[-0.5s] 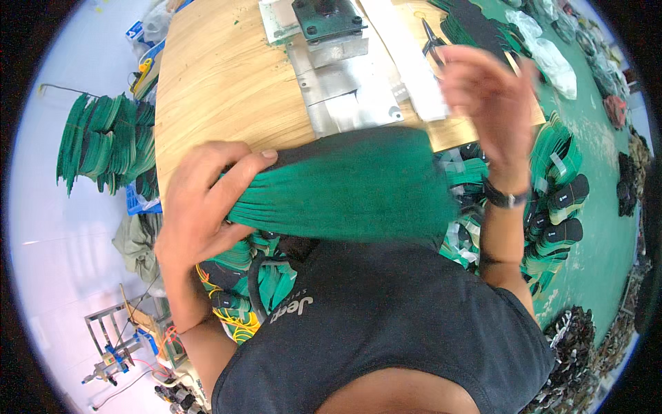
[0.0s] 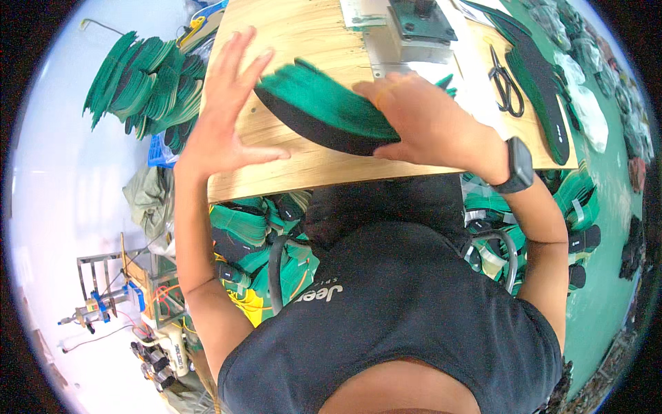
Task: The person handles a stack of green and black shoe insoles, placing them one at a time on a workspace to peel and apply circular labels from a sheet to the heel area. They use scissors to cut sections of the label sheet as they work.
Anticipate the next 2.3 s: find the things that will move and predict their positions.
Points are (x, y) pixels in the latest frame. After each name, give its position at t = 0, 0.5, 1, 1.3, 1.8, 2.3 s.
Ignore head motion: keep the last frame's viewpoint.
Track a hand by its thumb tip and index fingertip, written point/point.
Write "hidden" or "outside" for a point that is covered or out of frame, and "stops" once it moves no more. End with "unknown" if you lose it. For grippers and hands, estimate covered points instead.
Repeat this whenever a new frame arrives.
stack of green and black insoles: (346, 114) (349, 116) (357, 123) (358, 117) (360, 128) (364, 125)
left hand: (289, 151)/(279, 52) (300, 142)/(281, 93) (292, 143)/(279, 96) (291, 142)/(272, 98) (269, 105)/(269, 90) (283, 144)/(275, 95)
right hand: (379, 142)/(361, 89) (413, 146)/(418, 81) (413, 143)/(425, 96) (417, 142)/(426, 94) (425, 124)/(435, 92) (421, 154)/(429, 101)

